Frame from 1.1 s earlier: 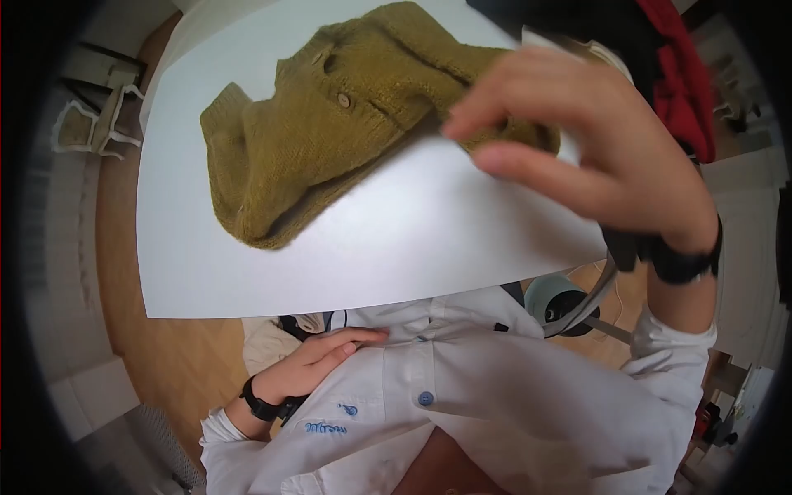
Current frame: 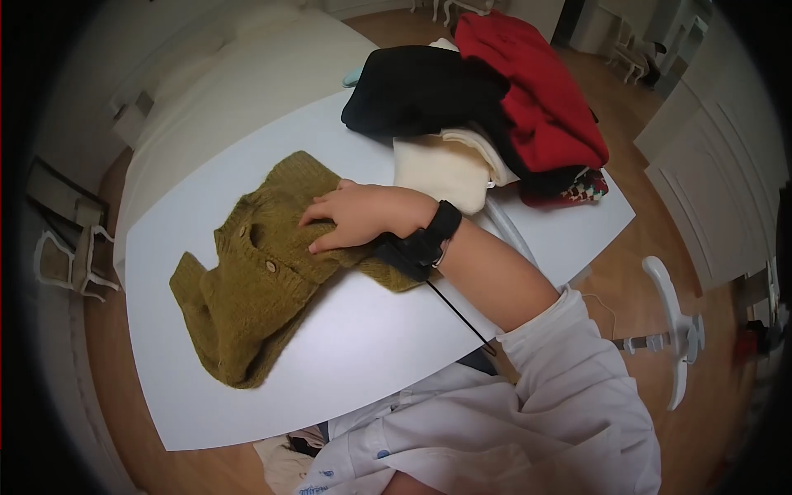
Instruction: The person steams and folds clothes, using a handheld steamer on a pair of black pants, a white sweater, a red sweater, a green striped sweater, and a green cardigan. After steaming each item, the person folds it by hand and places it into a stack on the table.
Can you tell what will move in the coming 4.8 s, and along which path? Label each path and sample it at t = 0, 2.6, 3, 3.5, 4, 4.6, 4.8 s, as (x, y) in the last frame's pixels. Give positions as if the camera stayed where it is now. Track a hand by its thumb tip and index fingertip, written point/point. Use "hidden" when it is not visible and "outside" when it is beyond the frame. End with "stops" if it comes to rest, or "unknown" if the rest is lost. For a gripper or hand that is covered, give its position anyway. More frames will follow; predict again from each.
olive green buttoned cardigan: (282, 262) (175, 292) (295, 264) (293, 254) stops

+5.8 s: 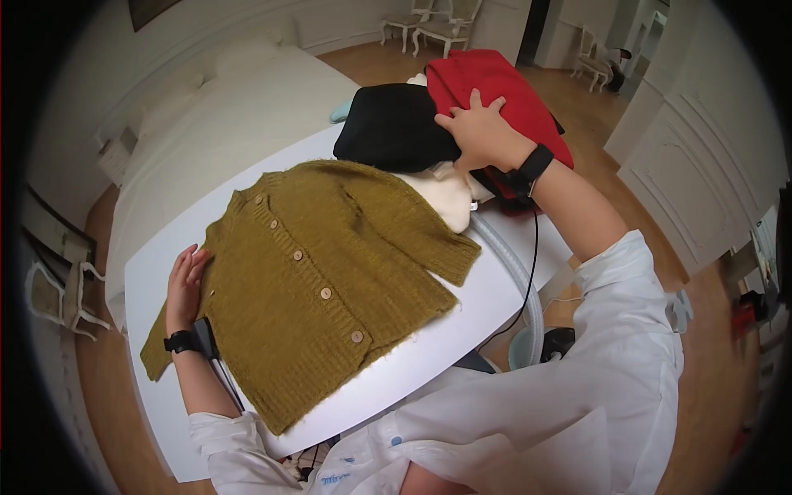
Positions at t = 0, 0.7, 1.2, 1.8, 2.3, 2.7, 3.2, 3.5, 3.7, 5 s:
olive green buttoned cardigan: (306, 275) (306, 275) (306, 275) (306, 275) (305, 277) (314, 290) (305, 280) (305, 277) (305, 277) (294, 285)
black pants: (402, 126) (470, 61) (465, 67) (434, 99) stops
red sweater: (507, 99) (554, 118) (547, 123) (516, 108) stops
cream white sweater: (443, 192) (445, 150) (443, 156) (435, 176) stops
right hand: (471, 170)/(444, 113) (518, 50)/(521, 34) (509, 57)/(510, 46) (405, 147)/(384, 88) (393, 207)/(393, 189) (285, 229)/(289, 229) (315, 222)/(313, 204) stops

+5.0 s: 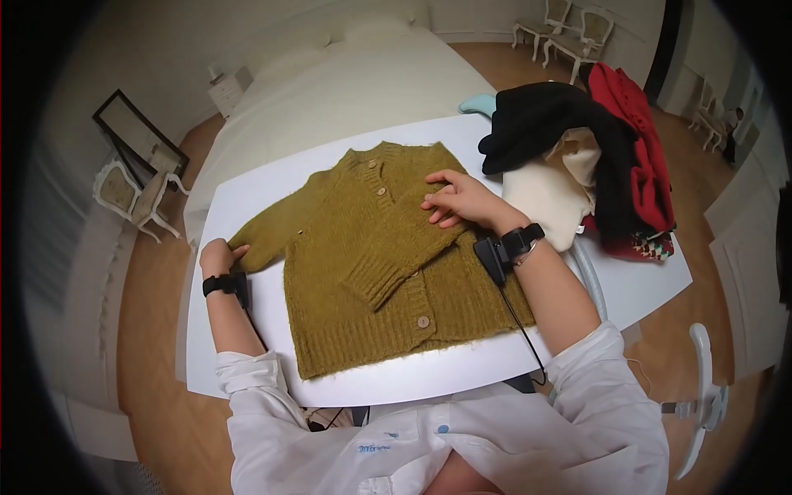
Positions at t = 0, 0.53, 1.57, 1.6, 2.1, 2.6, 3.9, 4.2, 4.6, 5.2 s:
left hand: (247, 249)/(225, 254) (243, 249)/(221, 251) (238, 245)/(219, 246) (238, 245)/(219, 246) (239, 244)/(219, 246) (237, 246)/(219, 246) (236, 252)/(224, 239) (288, 259)/(276, 231) (338, 287)/(337, 252) (336, 289)/(338, 254)
right hand: (428, 197)/(428, 182) (426, 198)/(423, 187) (425, 199)/(422, 197) (425, 199)/(422, 197) (425, 199)/(422, 196) (403, 247)/(392, 206) (442, 292)/(424, 253) (566, 384)/(560, 382) (534, 459)/(527, 453) (510, 423)/(486, 388)

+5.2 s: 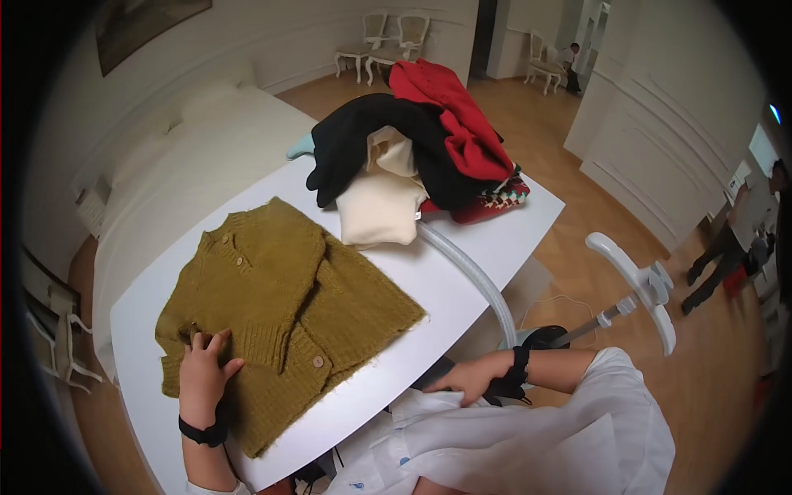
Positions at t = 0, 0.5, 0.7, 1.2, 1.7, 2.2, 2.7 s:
left hand: (238, 365)/(225, 334) (235, 366)/(222, 334) (233, 367)/(221, 335) (235, 367)/(222, 333) (201, 340)/(182, 310) (203, 344)/(184, 316) (167, 324)/(177, 321)
right hand: (463, 408)/(421, 391) (467, 392)/(473, 380) (494, 394)/(487, 409) (492, 394)/(495, 400) (383, 246)/(371, 248) (265, 303)/(254, 273) (268, 279)/(259, 267)

